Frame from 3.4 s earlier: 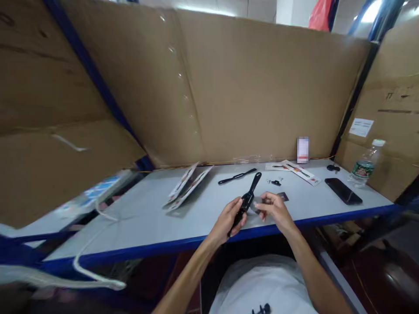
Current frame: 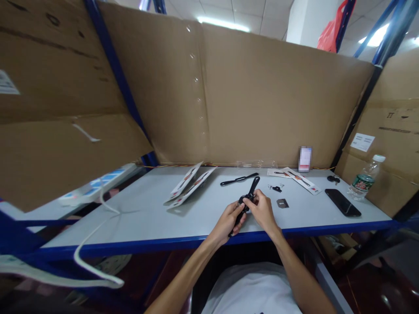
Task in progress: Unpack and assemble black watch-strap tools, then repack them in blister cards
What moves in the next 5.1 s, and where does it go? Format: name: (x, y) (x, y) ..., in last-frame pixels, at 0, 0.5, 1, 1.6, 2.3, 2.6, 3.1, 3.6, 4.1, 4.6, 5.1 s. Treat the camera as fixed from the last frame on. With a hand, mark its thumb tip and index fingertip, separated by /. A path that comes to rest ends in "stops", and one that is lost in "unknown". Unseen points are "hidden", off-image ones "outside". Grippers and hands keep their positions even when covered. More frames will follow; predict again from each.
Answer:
right hand: (244, 199)/(248, 200) (288, 182)/(286, 181) (283, 180)/(282, 181) (246, 195)/(246, 201) (243, 202)/(240, 204) (245, 201)/(243, 202) (245, 199)/(246, 203) (243, 204)/(243, 206) (242, 203)/(240, 202) (244, 199)/(242, 201) (243, 201)/(244, 202)

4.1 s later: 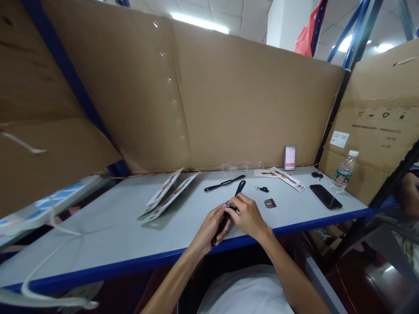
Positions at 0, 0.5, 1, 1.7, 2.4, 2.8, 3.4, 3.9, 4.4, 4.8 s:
black two-handled spokeshave tool: (229, 210) (230, 212) (229, 210) (228, 209) (228, 209) (229, 208) (230, 207) (230, 208) (234, 206) (237, 207)
left hand: (231, 204)/(232, 212) (230, 203)/(232, 217) (230, 202)/(230, 216) (227, 200)/(231, 214) (229, 208)/(232, 211) (229, 209)/(232, 210) (230, 209)/(233, 198) (230, 209)/(234, 197) (233, 210)/(236, 197) (235, 215)/(239, 200)
right hand: (227, 208)/(225, 207) (230, 203)/(227, 206) (228, 205)/(229, 207) (231, 204)/(229, 209) (235, 206)/(225, 203) (236, 208)/(226, 207) (239, 207)/(231, 205) (237, 206)/(227, 203) (237, 205)/(236, 210) (241, 206)/(241, 216)

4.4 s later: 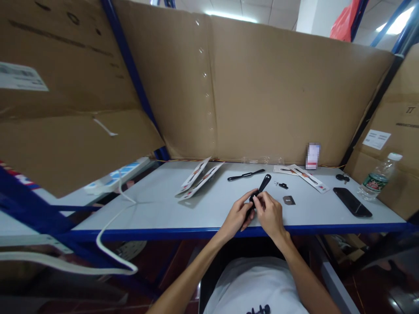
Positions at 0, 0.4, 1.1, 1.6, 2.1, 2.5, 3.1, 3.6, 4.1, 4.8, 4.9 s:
black two-handled spokeshave tool: (255, 198) (258, 199) (244, 191) (215, 190) (209, 185) (209, 191) stops
black two-handled spokeshave tool: (246, 174) (246, 174) (246, 174) (246, 174) (246, 174) (246, 174) (249, 177) (249, 175) (254, 197) stops
left hand: (254, 202)/(256, 189) (255, 206)/(260, 193) (247, 201)/(244, 190) (210, 200)/(212, 188) (213, 193)/(213, 187) (241, 192)/(243, 182) (249, 179)/(246, 179) (251, 171)/(256, 181) (258, 197)/(251, 200) (258, 200)/(260, 203) (258, 199)/(260, 203)
right hand: (258, 197)/(257, 202) (262, 198)/(261, 208) (264, 199)/(263, 212) (261, 204)/(261, 217) (258, 206)/(261, 219) (257, 207)/(261, 220) (256, 208)/(259, 221) (272, 199)/(272, 212) (292, 201)/(292, 196) (287, 204)/(294, 199) (288, 203)/(295, 198)

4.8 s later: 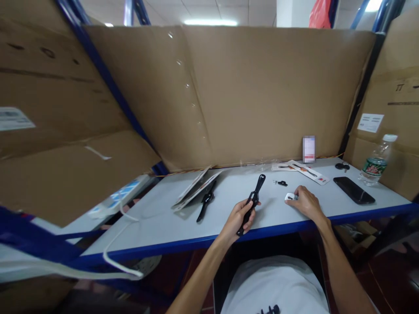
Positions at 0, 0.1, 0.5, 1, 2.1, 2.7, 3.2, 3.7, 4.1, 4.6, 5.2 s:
black two-handled spokeshave tool: (208, 198) (208, 198) (208, 198) (208, 198) (208, 198) (208, 198) (224, 189) (290, 198) (281, 220) (265, 218) (265, 220)
black two-handled spokeshave tool: (253, 200) (252, 199) (251, 199) (250, 200) (246, 192) stops
clear plastic blister shell: (253, 163) (253, 163) (253, 163) (253, 163) (246, 204) (169, 209) (194, 208) (240, 227) (253, 239) (263, 243) (259, 235)
left hand: (254, 201)/(258, 203) (254, 200)/(258, 203) (253, 199)/(258, 202) (254, 208)/(251, 194) (229, 191)/(247, 181) (134, 208)/(169, 178) (157, 201)/(189, 176) (230, 196)/(251, 195) (249, 202)/(274, 206) (259, 206)/(280, 213) (256, 206)/(276, 213)
right hand: (287, 200)/(294, 195) (287, 199)/(294, 193) (288, 196)/(292, 192) (281, 178)/(279, 175) (253, 178)/(247, 178) unknown

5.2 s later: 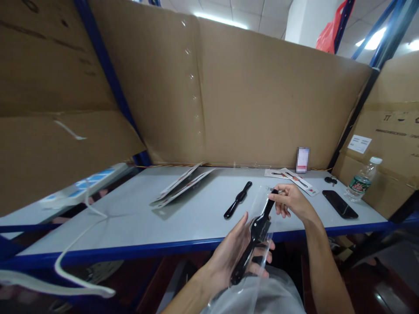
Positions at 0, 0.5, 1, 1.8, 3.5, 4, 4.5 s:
black two-handled spokeshave tool: (260, 229) (262, 230) hidden (223, 207) (204, 206) stops
clear plastic blister shell: (251, 244) (251, 241) (241, 234) (216, 220) (213, 212) stops
white printed backing card: (301, 182) (301, 182) (301, 182) (301, 182) hidden (266, 259) (256, 268)
left hand: (251, 212)/(270, 221) (245, 208)/(264, 212) (234, 206)/(248, 207) (205, 196)/(222, 191) (198, 197)/(211, 192) stops
right hand: (266, 196)/(272, 199) (279, 192)/(281, 198) (244, 222)/(257, 227) (282, 196)/(277, 202) unknown

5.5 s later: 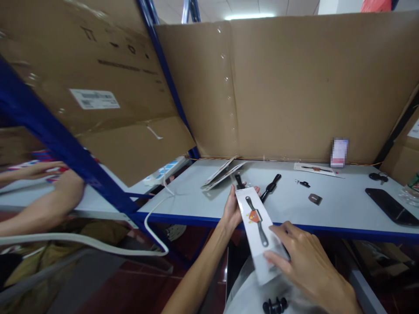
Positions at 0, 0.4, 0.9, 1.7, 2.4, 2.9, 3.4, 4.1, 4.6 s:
clear plastic blister shell: (255, 227) (251, 225) (246, 219) (248, 206) (250, 197) (254, 194) (255, 190) (243, 175) (243, 175)
white printed backing card: (256, 227) (252, 231) (246, 226) (248, 206) (250, 197) (254, 194) (255, 190) (243, 173) (243, 173)
left hand: (236, 184)/(248, 185) (236, 184)/(249, 186) (238, 183)/(250, 186) (241, 181)/(259, 188) (243, 183)/(263, 190) (248, 184)/(265, 191) (247, 186)/(243, 178) (253, 192)/(255, 192) (261, 194)/(261, 198)
right hand: (267, 255)/(268, 236) (271, 287)/(261, 271) (258, 272)/(261, 259) (255, 240)/(263, 233) (258, 229)/(255, 215) (264, 219)/(256, 213) (265, 206)/(255, 201) (297, 168)/(294, 167) (301, 177)/(301, 177)

